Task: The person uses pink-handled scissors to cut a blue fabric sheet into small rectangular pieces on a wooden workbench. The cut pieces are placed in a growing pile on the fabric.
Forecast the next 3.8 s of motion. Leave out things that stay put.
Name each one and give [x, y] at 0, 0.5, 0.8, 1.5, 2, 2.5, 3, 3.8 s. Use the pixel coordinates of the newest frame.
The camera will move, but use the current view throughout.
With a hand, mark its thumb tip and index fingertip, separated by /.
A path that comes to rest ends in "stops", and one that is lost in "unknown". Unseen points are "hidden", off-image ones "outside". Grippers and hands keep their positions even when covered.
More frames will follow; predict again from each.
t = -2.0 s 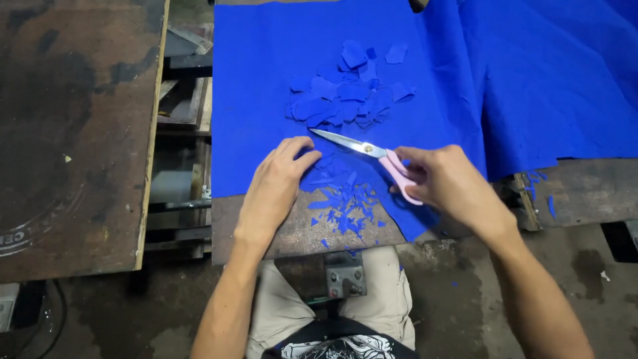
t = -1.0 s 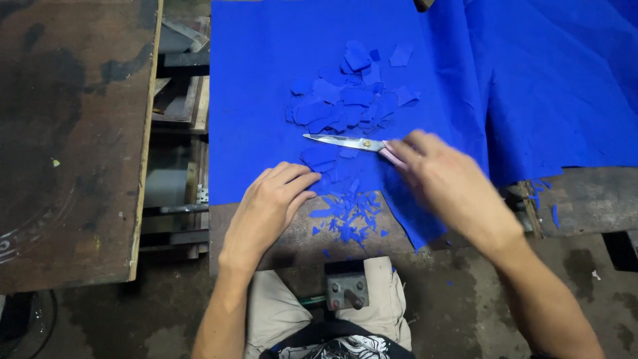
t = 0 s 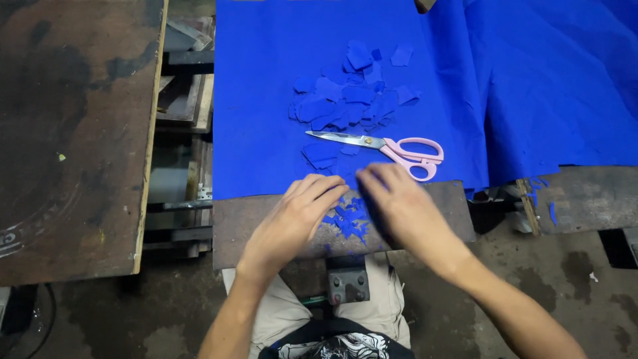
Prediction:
blue fabric strip: [426, 207] [426, 207] [426, 207] [426, 207] [426, 207] [426, 207] [426, 207] [403, 195]
bunch of tiny blue fabric scraps: [348, 217] [347, 218] [349, 219] [354, 221] [353, 216] [352, 221] [356, 225] [366, 225]
left hand: [334, 204]/[347, 193] [327, 213]/[341, 209] [332, 226]/[341, 214] [347, 222]/[358, 204] [340, 216]/[348, 209] [340, 227]/[350, 202] [351, 219]/[360, 194] [356, 217]/[358, 197]
right hand: [380, 195]/[361, 178] [375, 217]/[354, 201] [366, 235]/[357, 214] [357, 241]/[356, 207] [356, 237]/[356, 190] [364, 223]/[350, 215] [354, 238]/[350, 207] [426, 221]/[423, 201]

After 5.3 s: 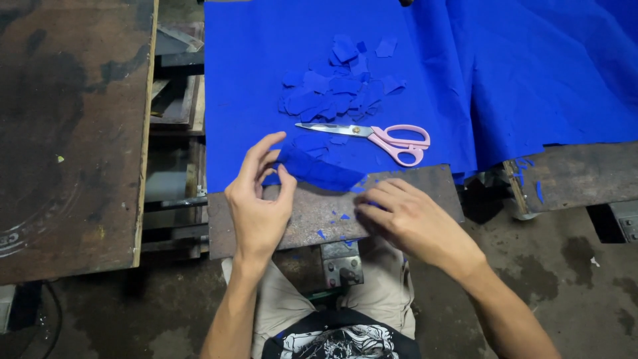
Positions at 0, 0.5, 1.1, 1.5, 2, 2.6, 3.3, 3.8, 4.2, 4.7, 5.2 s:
pink-handled scissors: [366, 132] [366, 132] [366, 132] [366, 132] [366, 132] [366, 132] [362, 128] [396, 134] [386, 215] [375, 261] [367, 251]
blue fabric strip: [319, 170] [310, 194] [314, 203] [314, 198] [319, 199] [316, 195] [323, 178] [333, 182] [336, 178] [333, 172] [350, 187]
left hand: [281, 169]/[281, 133] [275, 184]/[274, 144] [284, 180]/[284, 144] [285, 182]/[286, 147] [289, 181]/[287, 144] [285, 180]/[279, 142] [302, 184]/[283, 151] [312, 188]/[304, 176] [314, 188]/[304, 187] [313, 185]/[299, 170] [329, 197]/[318, 177]
right hand: [364, 219]/[361, 215] [372, 198]/[359, 187] [368, 205]/[363, 195] [382, 198]/[378, 195] [364, 197]/[343, 187] [390, 192]/[384, 190] [404, 145]/[405, 138] [432, 158]/[433, 153] [378, 270]/[381, 254] [368, 308]/[393, 309] [361, 289]/[379, 293]

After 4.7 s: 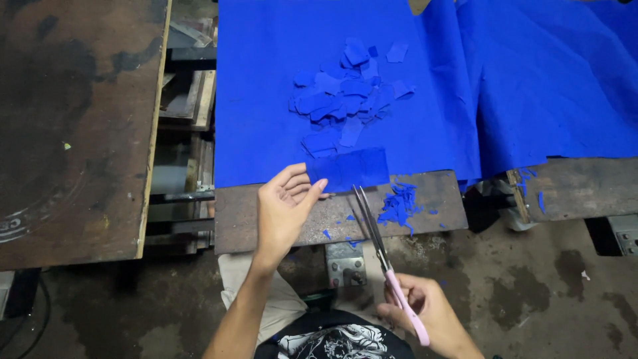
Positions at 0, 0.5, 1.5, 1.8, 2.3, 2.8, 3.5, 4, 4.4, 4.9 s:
pink-handled scissors: [384, 261] [376, 251] [371, 250] stops
blue fabric strip: [348, 171] [364, 187] [364, 187] [364, 188] [364, 189] [363, 187] [363, 190] [363, 190] stops
left hand: [326, 183]/[312, 168] [342, 196]/[330, 176] [344, 200]/[339, 193] [344, 200]/[337, 194] [343, 201]/[338, 193] [341, 199]/[334, 192] [342, 201]/[336, 193] [342, 201]/[337, 194] [341, 201]/[335, 192] [341, 201]/[332, 191]
right hand: [374, 308]/[399, 309] [368, 289]/[385, 294] [360, 285]/[379, 292] [360, 284]/[381, 291] [360, 285]/[382, 293] stops

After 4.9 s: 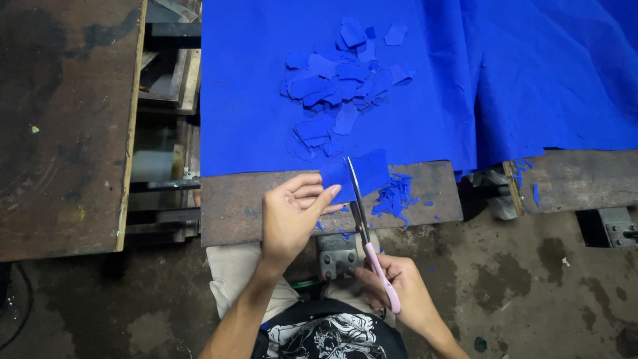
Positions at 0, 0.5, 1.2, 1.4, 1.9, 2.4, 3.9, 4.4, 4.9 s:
pink-handled scissors: [366, 239] [365, 240] [365, 240] [365, 240] [366, 238] [367, 237] [410, 209] [383, 209] [363, 225]
small rectangular blue fabric piece: hidden hidden [336, 192] [335, 192] [333, 192] [334, 194] [316, 169] [319, 173] [324, 177]
left hand: [338, 189]/[329, 179] [338, 180]/[324, 175] [338, 185]/[334, 188] [337, 185]/[330, 182] [335, 184]/[327, 183] [337, 189]/[332, 188] [327, 169]/[326, 163] [332, 175]/[329, 165] [337, 178]/[333, 173]
right hand: [356, 270]/[377, 286] [354, 270]/[376, 287] [353, 271]/[378, 288] [354, 271]/[377, 288] [353, 270]/[377, 287] [354, 268]/[383, 286] [376, 241]/[420, 257] [366, 248]/[372, 240] [355, 262]/[354, 255]

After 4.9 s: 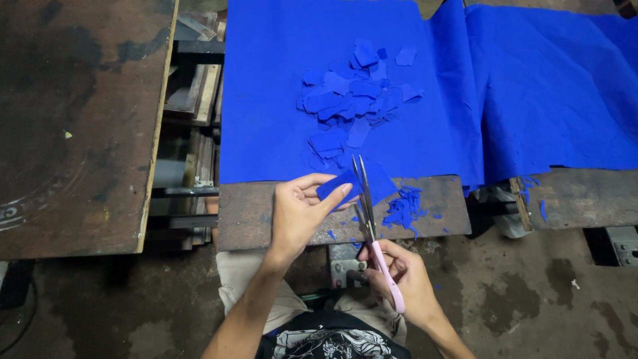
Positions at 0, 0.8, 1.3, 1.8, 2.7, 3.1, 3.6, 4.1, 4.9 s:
pink-handled scissors: [373, 235] [373, 239] [373, 239] [373, 240] [377, 241] [379, 247] [373, 243] stops
right hand: [365, 271]/[364, 264] [362, 271]/[366, 269] [360, 270]/[366, 271] [360, 267]/[369, 276] [362, 272]/[371, 272] [365, 281]/[371, 276] [360, 274]/[366, 273] [359, 272]/[364, 272] [360, 271]/[369, 277]

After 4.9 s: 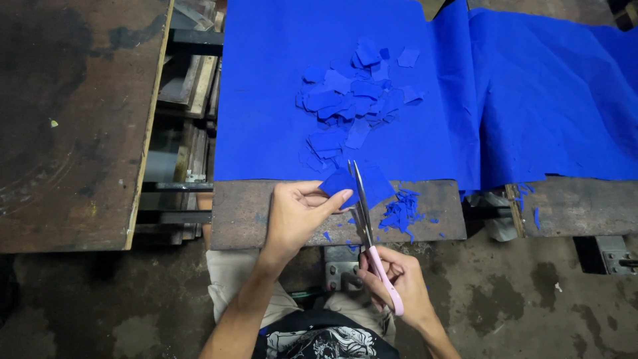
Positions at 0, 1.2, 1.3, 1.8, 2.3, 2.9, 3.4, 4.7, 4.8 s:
small rectangular blue fabric piece: [339, 187] [337, 177] [337, 177] [337, 181] [336, 182] [335, 183] [336, 182] [354, 203] [354, 202]
left hand: [350, 195]/[350, 189] [347, 184]/[346, 172] [348, 184]/[346, 176] [350, 186]/[348, 176] [349, 186]/[347, 178] [348, 187]/[347, 180] [348, 188]/[346, 179] [355, 196]/[347, 188] [354, 196]/[347, 188]

